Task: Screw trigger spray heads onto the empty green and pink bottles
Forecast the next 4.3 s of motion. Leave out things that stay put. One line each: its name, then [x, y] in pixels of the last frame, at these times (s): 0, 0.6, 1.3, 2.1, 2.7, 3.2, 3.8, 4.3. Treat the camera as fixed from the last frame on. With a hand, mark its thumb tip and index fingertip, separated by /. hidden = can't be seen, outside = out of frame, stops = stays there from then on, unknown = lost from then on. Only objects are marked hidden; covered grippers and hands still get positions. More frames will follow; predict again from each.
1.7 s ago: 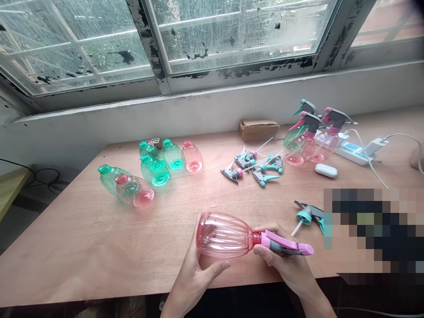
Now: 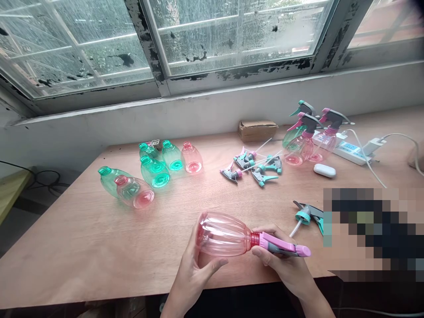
left hand: [224, 254]/[204, 213] [224, 256]/[203, 214] [227, 262]/[205, 215] stops

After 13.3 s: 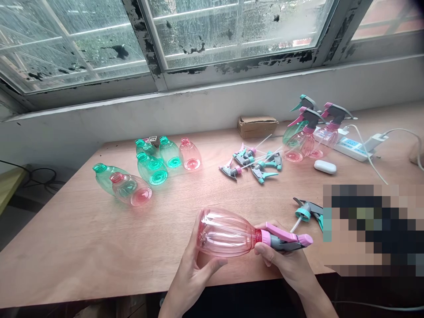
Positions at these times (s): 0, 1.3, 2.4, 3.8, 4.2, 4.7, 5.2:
left hand: [222, 254]/[201, 212] [222, 250]/[204, 210] [223, 255]/[201, 211] [214, 241]/[207, 217] [214, 241]/[208, 217] [214, 244]/[209, 225] [214, 243]/[208, 220]

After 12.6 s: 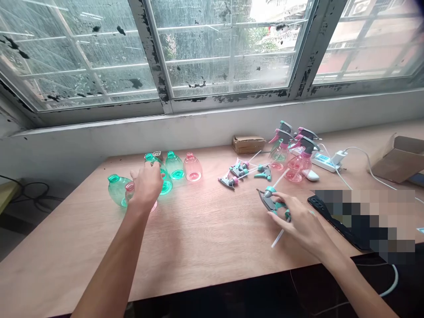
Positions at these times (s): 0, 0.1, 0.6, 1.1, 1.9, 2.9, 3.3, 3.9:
green translucent bottle: [164, 180] [165, 182] [197, 210] [217, 237] [225, 226] [220, 234] stops
teal and gray trigger spray head: [272, 202] [276, 203] [293, 244] [315, 225] [261, 227] [260, 240] [261, 243] [263, 249]
left hand: [164, 172]/[159, 168] [165, 174]/[163, 168] [205, 211]/[192, 193] [219, 243]/[222, 222] [226, 239]/[221, 212] [221, 241]/[200, 215] [225, 244]/[202, 216] [226, 244]/[210, 218]
right hand: [270, 210]/[268, 197] [280, 214]/[281, 195] [316, 237]/[303, 226] [340, 222]/[329, 214] [251, 229]/[247, 213] [245, 234]/[246, 231] [245, 241]/[246, 235] [249, 241]/[250, 238]

